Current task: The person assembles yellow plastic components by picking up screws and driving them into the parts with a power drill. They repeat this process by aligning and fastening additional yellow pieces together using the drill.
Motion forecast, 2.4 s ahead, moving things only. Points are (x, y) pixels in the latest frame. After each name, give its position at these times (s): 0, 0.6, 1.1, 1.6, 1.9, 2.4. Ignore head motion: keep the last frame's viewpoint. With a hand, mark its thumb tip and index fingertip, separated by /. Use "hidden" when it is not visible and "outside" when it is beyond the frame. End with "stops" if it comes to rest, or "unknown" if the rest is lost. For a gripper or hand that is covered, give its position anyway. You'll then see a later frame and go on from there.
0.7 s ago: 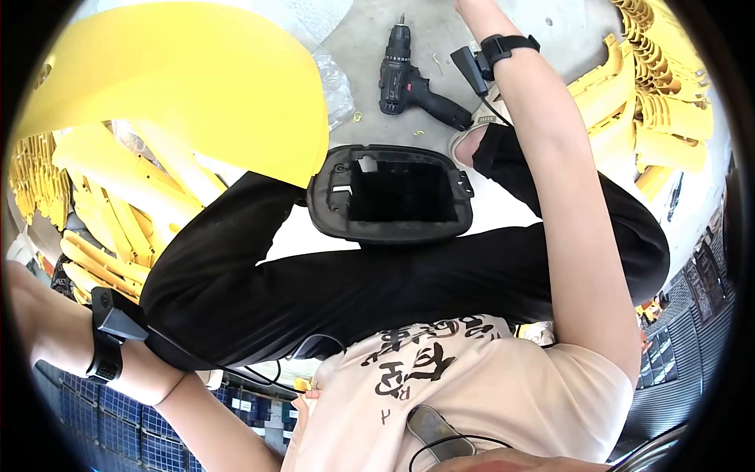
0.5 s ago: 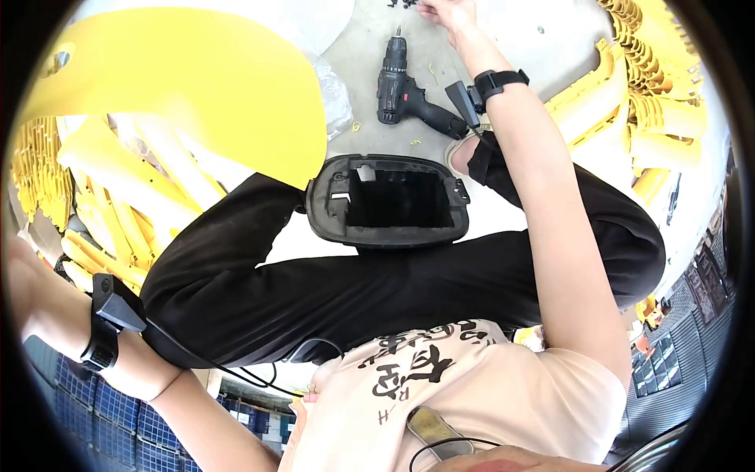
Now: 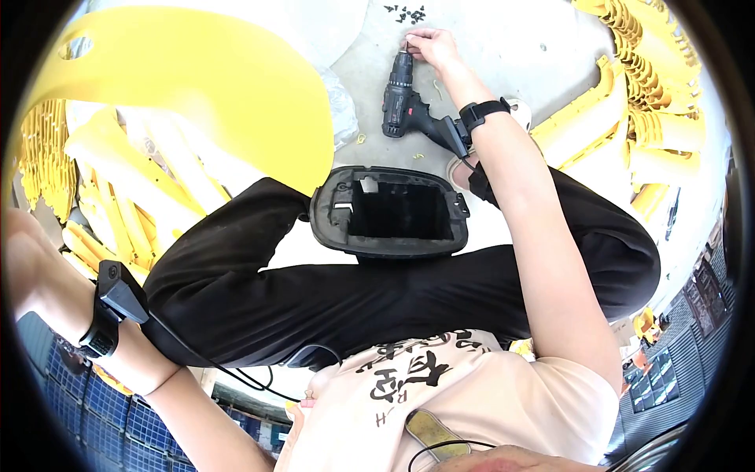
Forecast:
large curved yellow plastic panel: (189, 73) (189, 73) (192, 72) (175, 66) hidden hidden
black cordless drill: (408, 109) (408, 109) (408, 109) (408, 109) (406, 104) outside
small black screw: (407, 42) (407, 42) (406, 43) (407, 39) (409, 38) outside
right hand: (407, 34)/(404, 32) (407, 33)/(403, 33) (402, 34)/(402, 36) (409, 92)/(429, 73) (425, 129)/(426, 95) (385, 41)/outside

